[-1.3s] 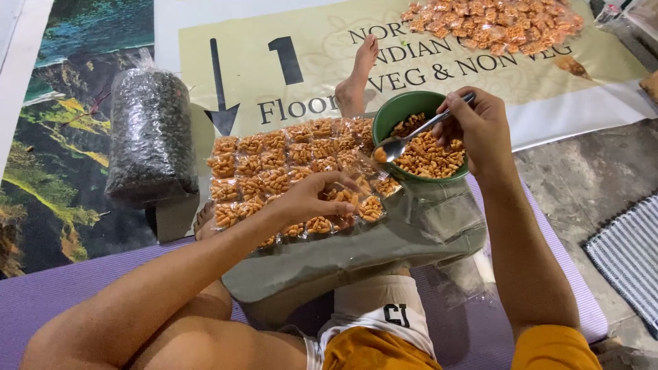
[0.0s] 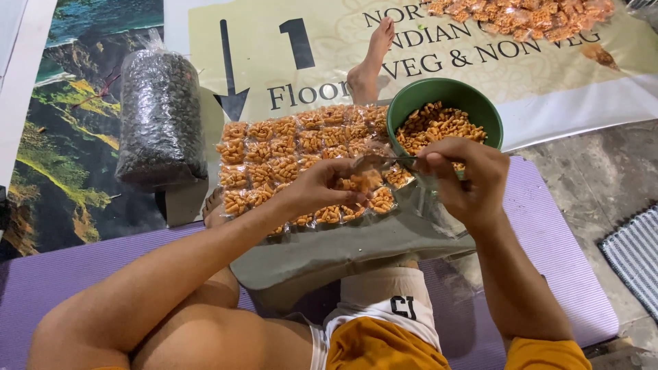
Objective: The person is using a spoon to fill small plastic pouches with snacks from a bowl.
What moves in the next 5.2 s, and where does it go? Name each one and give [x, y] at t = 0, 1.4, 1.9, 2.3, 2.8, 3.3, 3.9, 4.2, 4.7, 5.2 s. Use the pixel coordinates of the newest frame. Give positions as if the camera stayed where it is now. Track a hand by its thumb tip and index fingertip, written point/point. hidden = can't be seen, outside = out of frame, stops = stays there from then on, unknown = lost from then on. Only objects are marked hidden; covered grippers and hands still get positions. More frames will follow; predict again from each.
metal spoon: [396, 159] [433, 132] [441, 133] [452, 128] [465, 118] [413, 144] [393, 164] [392, 163] [395, 154] [405, 152]
left hand: [361, 198]/[370, 178] [355, 198]/[361, 178] [353, 200]/[360, 180] [354, 199]/[361, 177] [357, 201]/[365, 179] [358, 204]/[370, 177] [360, 199]/[372, 173] [363, 198]/[373, 176] [361, 194]/[370, 172] [359, 183]/[367, 174]
right hand: [429, 147]/[418, 158] [445, 114]/[440, 124] [467, 109]/[456, 120] [480, 105]/[468, 116] [506, 91]/[492, 104] [435, 121]/[428, 133] [413, 155]/[406, 160] [412, 156]/[405, 159] [426, 146]/[414, 151] [441, 134]/[425, 146]

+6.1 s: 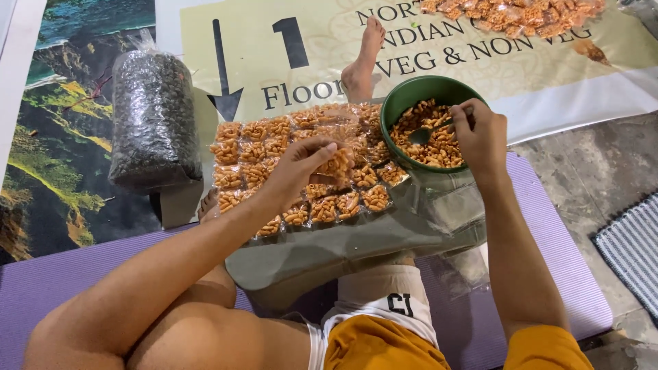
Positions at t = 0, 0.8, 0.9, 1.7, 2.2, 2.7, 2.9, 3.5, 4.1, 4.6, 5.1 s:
metal spoon: [440, 126] [426, 134] [427, 134] [445, 110] [388, 140] [388, 141] [377, 153] [384, 144] [456, 138] [428, 157] [414, 141]
small clear plastic snack pouch: [337, 161] [337, 164] [337, 164] [346, 175] [355, 169] [353, 165] [352, 168] [352, 166] [342, 164] [336, 165] [344, 164]
left hand: [338, 145]/[347, 145] [343, 159]/[348, 152] [344, 159]/[348, 150] [353, 178]/[357, 164] [356, 190]/[362, 161] [353, 183]/[361, 152] [355, 184]/[363, 154] [354, 181]/[359, 157] [344, 153]/[347, 156] [343, 154]/[346, 149] [348, 159]/[355, 155]
right hand: [455, 107]/[453, 119] [444, 113]/[438, 121] [446, 111]/[440, 120] [483, 78]/[472, 94] [405, 125]/[401, 134] [418, 136]/[406, 141] [395, 147]/[384, 155] [405, 135]/[395, 143] [477, 128]/[473, 140] [431, 156]/[442, 164] [392, 170]/[388, 168]

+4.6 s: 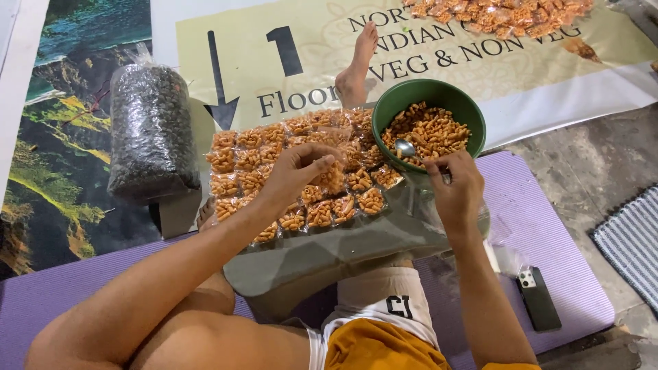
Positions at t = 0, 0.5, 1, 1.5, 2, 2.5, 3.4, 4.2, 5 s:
metal spoon: [421, 158] [406, 142] stops
small clear plastic snack pouch: [330, 170] [337, 168] [344, 172] [345, 170] [346, 175] [356, 184] [355, 162] [349, 168] [342, 168]
left hand: [336, 158]/[339, 154] [341, 163]/[348, 158] [338, 163]/[343, 155] [334, 159]/[335, 155] [338, 164]/[341, 157] [339, 170]/[351, 164] [343, 168]/[345, 157] [337, 164]/[339, 156] [336, 165]/[336, 156]
right hand: [425, 157]/[435, 165] [386, 173]/[382, 170] [359, 165]/[357, 164] [364, 159]/[358, 162] [359, 165]/[353, 161] [362, 162]/[358, 153] [376, 167]/[363, 158] [353, 176]/[357, 164] [348, 162]/[346, 159]

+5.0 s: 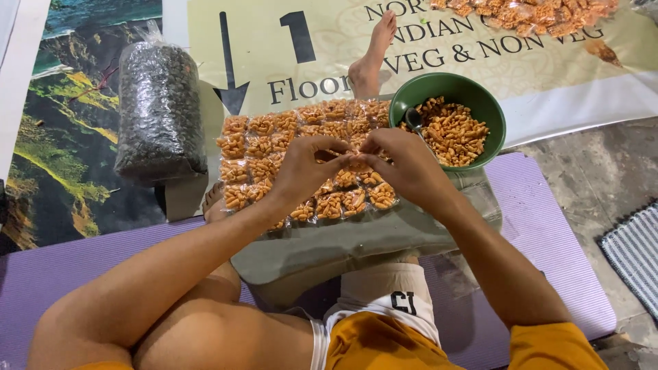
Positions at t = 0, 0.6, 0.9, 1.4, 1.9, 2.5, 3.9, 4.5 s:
small clear plastic snack pouch: [359, 162] [357, 165] [354, 169] [356, 173] [356, 172] [358, 171] [353, 175] hidden
left hand: [352, 159]/[351, 150] [345, 162]/[348, 149] [345, 173]/[348, 164] [341, 205]/[342, 189] [343, 204]/[344, 188] [341, 202]/[338, 192] [348, 197]/[351, 185] [361, 200]/[358, 193]
right hand: [364, 157]/[363, 154] [380, 156]/[364, 155] [382, 152]/[367, 152] [378, 156]/[369, 153] [372, 183]/[371, 168] [374, 183]/[366, 169] [453, 226]/[460, 218] [462, 217]/[460, 218]

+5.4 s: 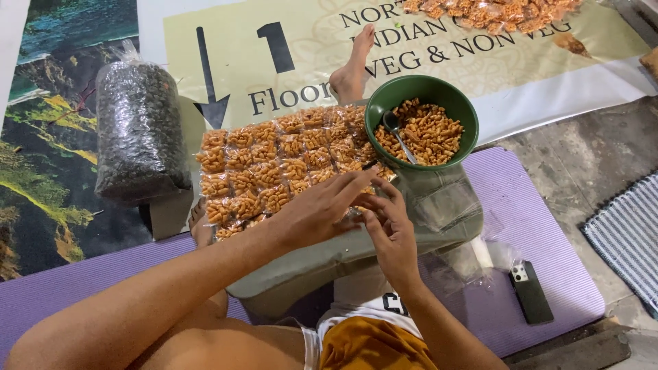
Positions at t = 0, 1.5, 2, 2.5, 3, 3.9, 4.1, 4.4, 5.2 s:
small clear plastic snack pouch: [368, 197] [359, 195] [365, 193] [365, 191] [366, 188] [363, 182] [361, 181] [361, 178] [345, 157]
left hand: [360, 221]/[378, 169] [353, 189]/[354, 195] [359, 198]/[359, 157] [346, 187]/[347, 185] [344, 183]/[341, 185] [336, 182]/[344, 179] [335, 181]/[340, 179] [336, 177]/[337, 177] [322, 154]/[326, 159]
right hand: [367, 211]/[359, 197] [370, 198]/[357, 185] [390, 190]/[386, 192] [397, 186]/[381, 184] [406, 183]/[388, 184] [405, 183]/[392, 183] [404, 183]/[392, 180] [411, 179]/[395, 179] [415, 154]/[424, 155]

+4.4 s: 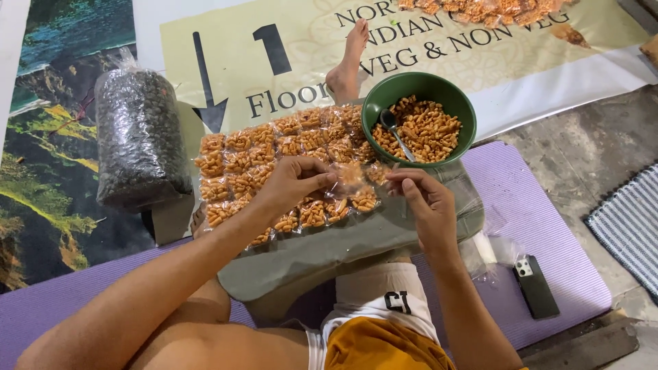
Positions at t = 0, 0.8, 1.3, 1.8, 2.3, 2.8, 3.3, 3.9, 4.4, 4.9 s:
metal spoon: [398, 137] [398, 140] [405, 129] [415, 107] [412, 93] [411, 99] [412, 95] [394, 92] [348, 115] [382, 90]
small clear plastic snack pouch: [358, 177] [341, 157] [340, 149] [339, 148] [337, 150] [337, 149] [331, 145] [330, 136] [321, 149] [317, 143]
left hand: [333, 176]/[334, 177] [317, 155]/[322, 159] [310, 149]/[315, 153] [311, 150]/[317, 154] [313, 151]/[318, 154] [310, 149]/[314, 153] [305, 147]/[308, 151] [303, 145]/[309, 145] [306, 148]/[316, 141] [306, 148]/[311, 143]
right hand: [408, 177]/[392, 177] [413, 151]/[422, 152] [417, 142]/[430, 153] [428, 82]/[425, 88] [420, 71]/[418, 79] [426, 69]/[421, 83] [436, 60]/[428, 76] [419, 51]/[410, 69] [359, 103]/[349, 99] [432, 54]/[415, 69]

